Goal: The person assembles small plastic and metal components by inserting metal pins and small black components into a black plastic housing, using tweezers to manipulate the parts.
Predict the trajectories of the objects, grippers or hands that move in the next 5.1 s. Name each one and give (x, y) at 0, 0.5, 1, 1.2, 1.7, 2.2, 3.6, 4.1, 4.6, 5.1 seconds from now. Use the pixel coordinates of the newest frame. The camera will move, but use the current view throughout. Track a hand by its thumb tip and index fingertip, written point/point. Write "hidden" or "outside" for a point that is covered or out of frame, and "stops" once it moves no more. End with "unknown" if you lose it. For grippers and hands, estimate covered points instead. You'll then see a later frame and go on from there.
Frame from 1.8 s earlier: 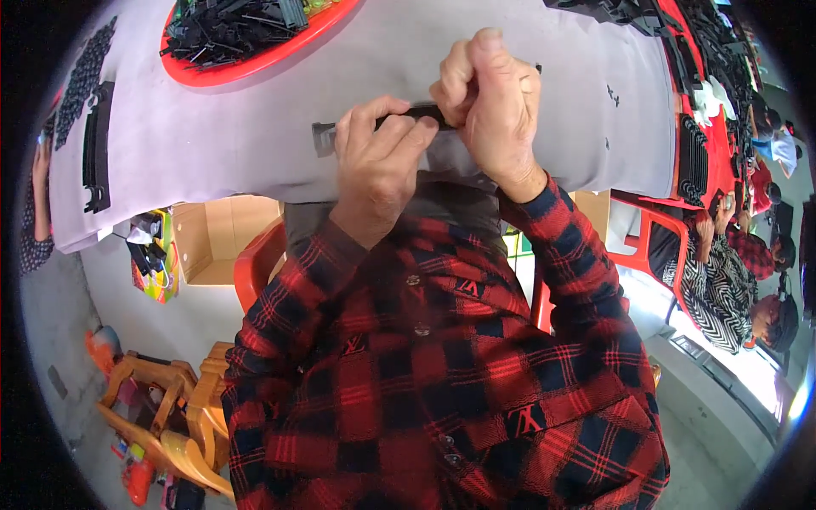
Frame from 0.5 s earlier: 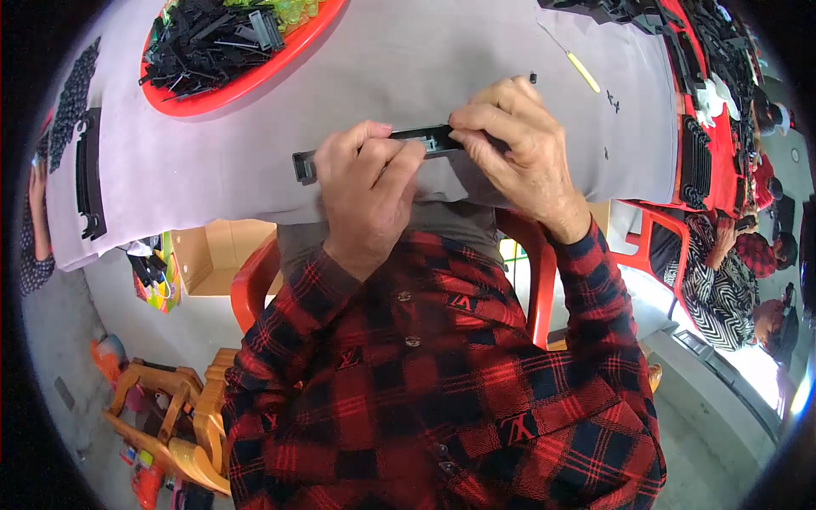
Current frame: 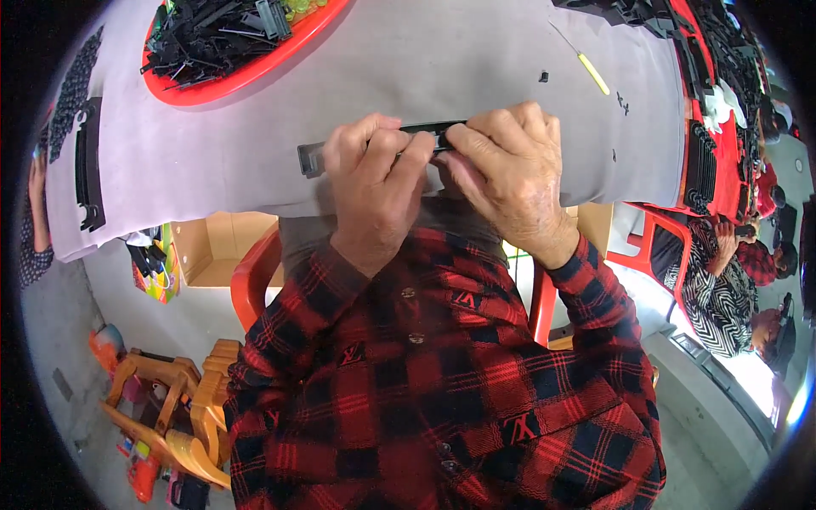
right hand: (454, 159)/(452, 141) (443, 163)/(452, 151) (451, 166)/(455, 144) (479, 139)/(480, 123) (456, 127)/(462, 118) (456, 124)/(463, 118) (449, 122)/(444, 114) (459, 126)/(457, 116) (452, 127)/(461, 116) (452, 130)/(461, 119)

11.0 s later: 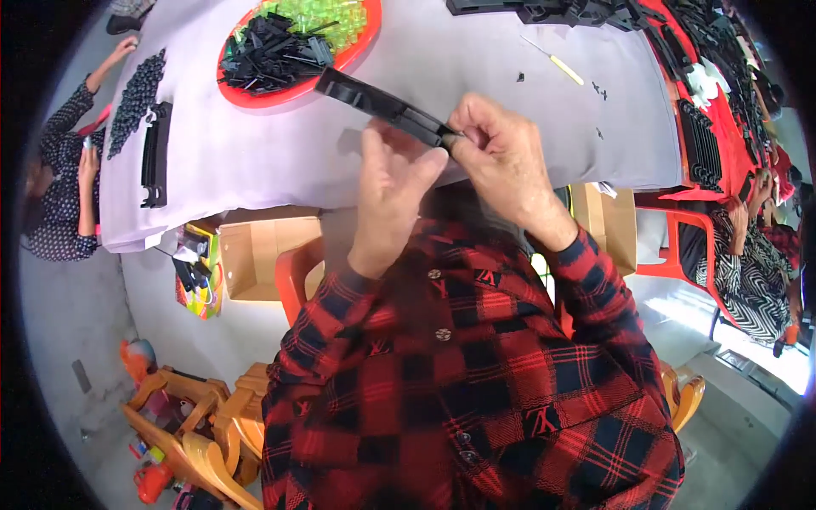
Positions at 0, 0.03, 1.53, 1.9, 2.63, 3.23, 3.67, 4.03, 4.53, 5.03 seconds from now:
long black plastic housing: (405, 117) (401, 117) (418, 103) (412, 107) (414, 114) (407, 120) (410, 122) stops
left hand: (426, 148)/(405, 112) (427, 147)/(410, 112) (416, 95)/(416, 88) (399, 126)/(393, 100) (393, 139)/(387, 110) (397, 143)/(390, 113) (394, 145)/(388, 123) (394, 149)/(401, 126) (393, 154)/(407, 126) (390, 154)/(405, 127)
right hand: (460, 137)/(469, 132) (455, 138)/(465, 135) (437, 111)/(437, 92) (437, 117)/(437, 96) (439, 117)/(439, 98) (424, 103)/(420, 93) (426, 110)/(424, 106) (416, 114)/(423, 112) (423, 116)/(426, 109) (417, 113)/(419, 114)

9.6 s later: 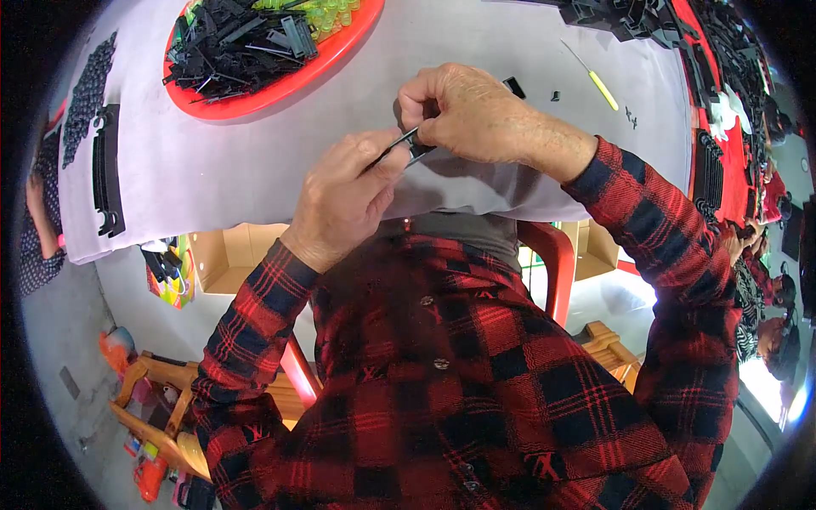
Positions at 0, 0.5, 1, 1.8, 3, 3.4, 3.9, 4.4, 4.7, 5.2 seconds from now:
long black plastic housing: (414, 143) (413, 141) (404, 129) (411, 131) (408, 156) (413, 159) stops
left hand: (389, 174)/(406, 150) (385, 173)/(407, 150) (380, 163)/(384, 140) (414, 161)/(420, 108) (371, 157)/(381, 140) (387, 161)/(397, 147) (390, 166)/(401, 145) (390, 163)/(400, 149) (389, 169)/(408, 146) (395, 163)/(408, 140)
right hand: (421, 128)/(424, 131) (420, 128)/(424, 133) (416, 119)/(422, 114) (432, 131)/(451, 146) (469, 161)/(470, 141) (457, 172)/(451, 156) stops

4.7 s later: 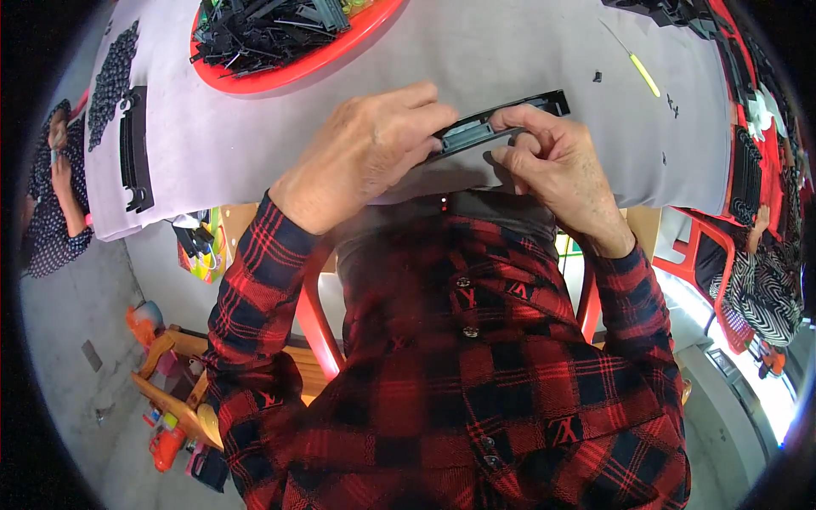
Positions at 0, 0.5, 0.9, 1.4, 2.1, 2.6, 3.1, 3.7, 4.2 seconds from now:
long black plastic housing: (456, 135) (456, 136) (463, 135) (464, 133) (464, 133) (468, 134) (478, 133) (486, 132) (488, 132)
left hand: (429, 143)/(449, 120) (435, 138)/(449, 114) (438, 139)/(455, 115) (430, 145)/(442, 137) (430, 154)/(449, 142) (438, 159)/(453, 147) (450, 157)/(458, 149) (454, 156)/(462, 149) (458, 157)/(465, 149)
right hand: (498, 153)/(490, 132) (497, 153)/(491, 132) (499, 153)/(490, 132) (500, 154)/(489, 131) (497, 153)/(491, 133) (495, 158)/(487, 132) (525, 141)/(519, 124) (513, 120)/(512, 102) (516, 122)/(521, 107)

